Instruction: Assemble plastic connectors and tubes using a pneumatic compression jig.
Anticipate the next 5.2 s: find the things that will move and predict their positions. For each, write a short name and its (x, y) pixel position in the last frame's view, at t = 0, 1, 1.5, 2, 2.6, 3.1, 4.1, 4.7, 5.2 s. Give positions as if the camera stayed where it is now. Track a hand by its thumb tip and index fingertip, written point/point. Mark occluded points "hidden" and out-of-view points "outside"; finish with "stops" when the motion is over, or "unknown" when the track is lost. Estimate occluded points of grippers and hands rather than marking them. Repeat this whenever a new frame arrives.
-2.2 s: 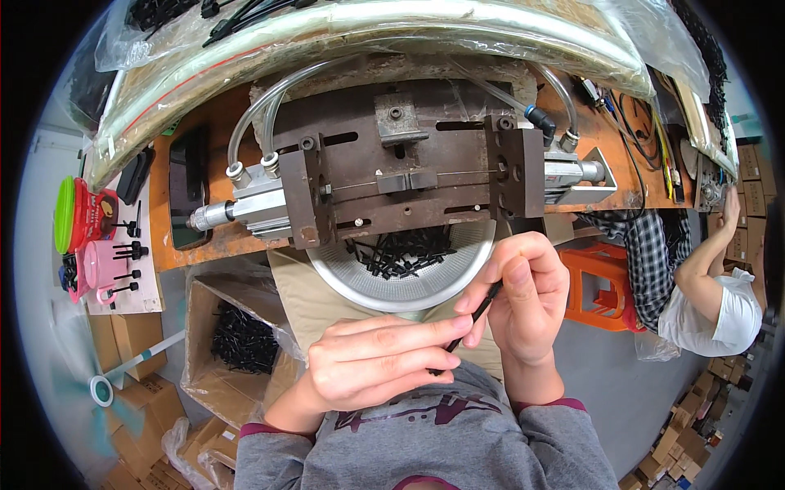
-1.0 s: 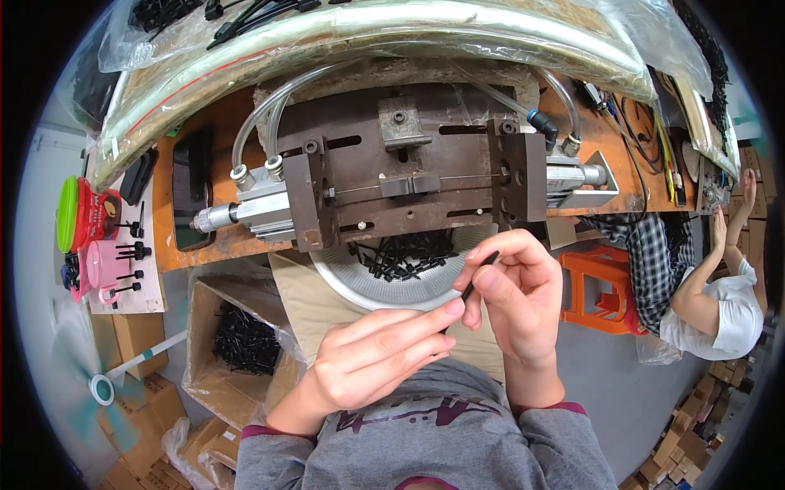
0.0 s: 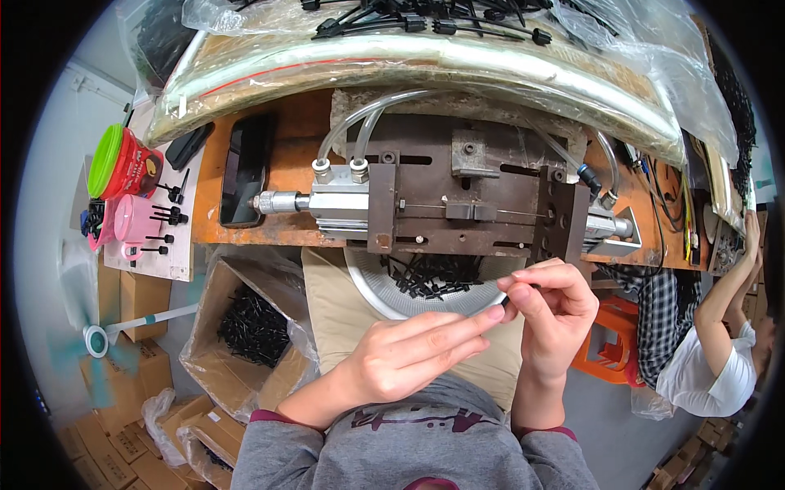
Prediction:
black plastic connector with tube: (504, 303) (499, 302) (501, 296) (482, 256) (470, 207) (468, 205) hidden hidden hidden
small bunch of black connector tubes: hidden hidden hidden hidden hidden hidden (513, 7) outside (490, 265)
left hand: (468, 350)/(480, 334) (464, 354)/(475, 336) (466, 348)/(473, 331) (462, 316)/(465, 293) (464, 272)/(468, 254) (462, 273)/(466, 255) (456, 386)/(470, 349) (465, 385)/(483, 348) (470, 339)/(477, 247)
right hand: (514, 285)/(519, 272) (516, 282)/(506, 273) (513, 285)/(507, 269) (551, 279)/(546, 219) outside/(654, 489) outside (513, 11)/outside outside (507, 242)/(496, 226)

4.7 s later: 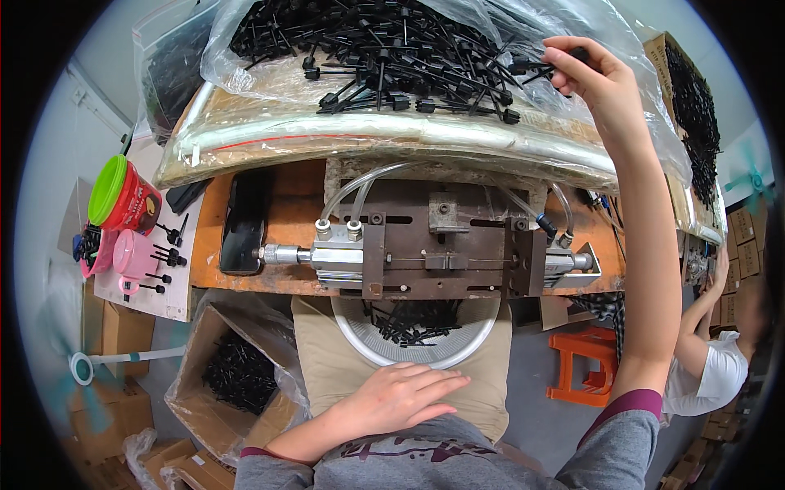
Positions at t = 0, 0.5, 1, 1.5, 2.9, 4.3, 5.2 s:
small bunch of black connector tubes: (546, 64) (465, 303) (451, 295) (402, 298) (444, 317) (444, 279) (451, 259)
left hand: (452, 413)/(465, 379) (453, 366)/(453, 289) (412, 331)/(414, 307) (379, 333)/(366, 299) (425, 348)/(430, 309) (432, 336)/(439, 308) (445, 314)/(447, 300)
right hand: (554, 53)/(546, 45) (478, 283)/(469, 272) (536, 259)/(537, 234) (452, 323)/(450, 303) (437, 356)/(438, 331) (477, 126)/(491, 111) (485, 43)/(499, 53)

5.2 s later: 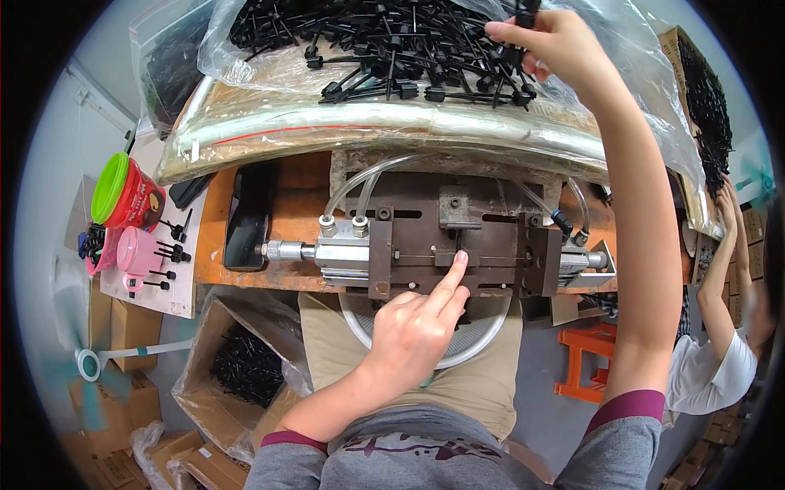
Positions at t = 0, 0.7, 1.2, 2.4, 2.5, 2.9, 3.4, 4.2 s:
black plastic connector with tube: hidden hidden hidden (516, 317) (499, 331) (490, 325) (459, 264) (456, 268)
black plastic connector with tube: hidden hidden hidden (494, 274) (480, 286) (467, 279) (532, 292) (513, 298)
black plastic connector with tube: hidden hidden hidden (419, 328) (435, 347) (429, 361) (454, 360) (447, 382)
left hand: (454, 312)/(456, 297) (493, 337)/(486, 276) (454, 343)/(455, 307) (471, 369)/(458, 316) (486, 385)/(477, 330) (478, 375)/(485, 346) (439, 324)/(451, 306) (483, 350)/(478, 315)
right hand: (494, 30)/(509, 41) (474, 293)/(481, 250) (479, 301)/(471, 299) (502, 299)/(514, 278) (485, 305)/(500, 282) (481, 298)/(495, 275) (523, 297)/(526, 271) (511, 315)/(527, 301)

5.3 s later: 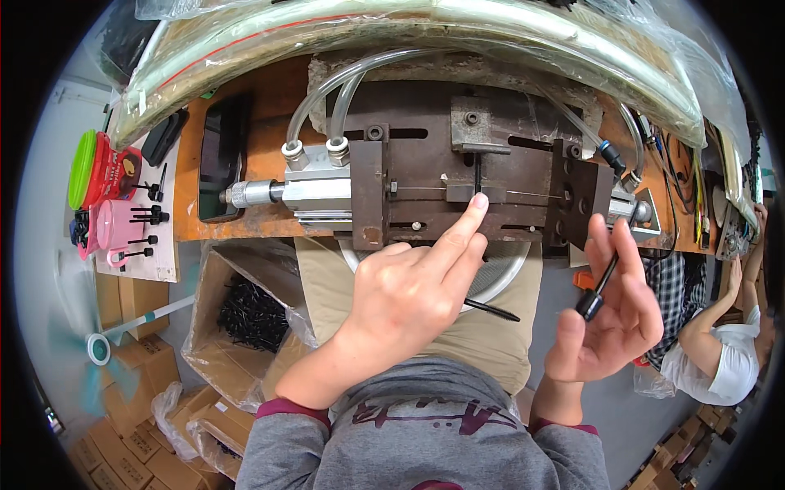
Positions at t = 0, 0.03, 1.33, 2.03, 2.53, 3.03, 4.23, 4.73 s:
black plastic connector with tube: (602, 282) (602, 277) (447, 290) (529, 283) (583, 277) (551, 253) (458, 276) (473, 299)
black plastic connector with tube: (476, 305) (476, 305) (345, 335) (427, 446) hidden (106, 254) (331, 333) (384, 333)
left hand: (460, 265)/(466, 244) (460, 265)/(466, 243) (429, 364)/(429, 334) (452, 411)/(464, 398) unknown
right hand: (561, 318)/(625, 259) (552, 310)/(620, 268) (481, 269)/(481, 251) (713, 171)/(702, 160) (636, 275)/(611, 260) (560, 249)/(564, 219) (480, 260)/(467, 250) (515, 255)/(497, 250)

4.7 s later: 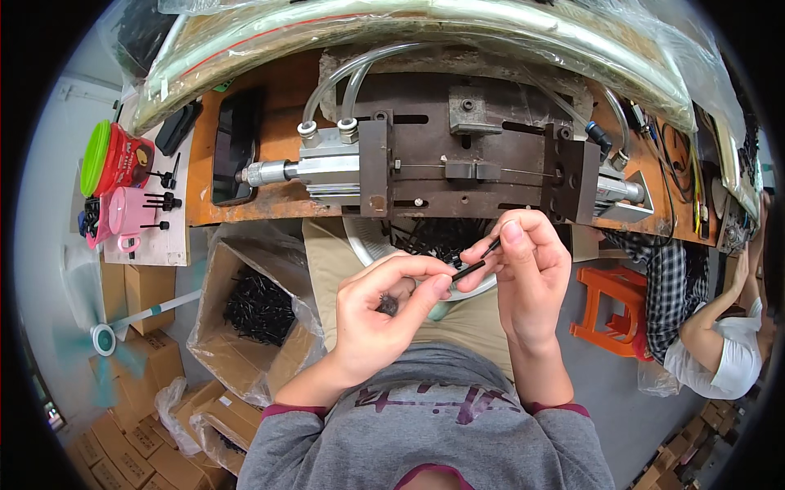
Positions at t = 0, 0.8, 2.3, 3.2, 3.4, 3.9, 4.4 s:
black plastic connector with tube: (472, 266) (474, 259) (474, 173) (470, 205) hidden hidden hidden
black plastic connector with tube: (388, 304) (389, 302) (476, 272) (507, 263) (513, 270) (506, 303) (515, 289)
left hand: (441, 282)/(444, 270) (444, 277)/(446, 263) (470, 241)/(469, 216) (489, 298)/(502, 250) (478, 324)/(495, 292) (469, 360)/(488, 342) (468, 357)/(484, 337)
right hand: (511, 226)/(495, 223) (507, 242)/(498, 226) (542, 270)/(537, 248) (545, 255)/(550, 237) (541, 240)/(531, 231) (566, 230)/(536, 232) (552, 246)/(520, 248)

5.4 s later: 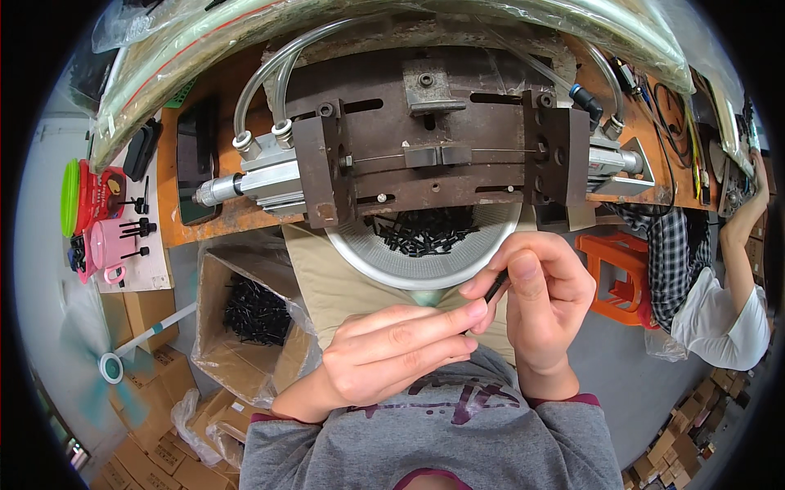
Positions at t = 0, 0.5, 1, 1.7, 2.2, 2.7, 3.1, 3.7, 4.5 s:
black plastic connector with tube: (489, 295) (464, 314) (459, 302) (442, 159) (443, 155) (449, 185) hidden hidden hidden
small bunch of black connector tubes: hidden hidden hidden hidden hidden hidden outside hidden (480, 178)
left hand: (458, 361)/(467, 337) (450, 370)/(453, 341) (440, 357)/(443, 330) (445, 231)/(446, 210) (445, 227)/(448, 207) (458, 281)/(457, 250) (458, 335)/(465, 279) (457, 337)/(465, 296) (445, 331)/(442, 260)

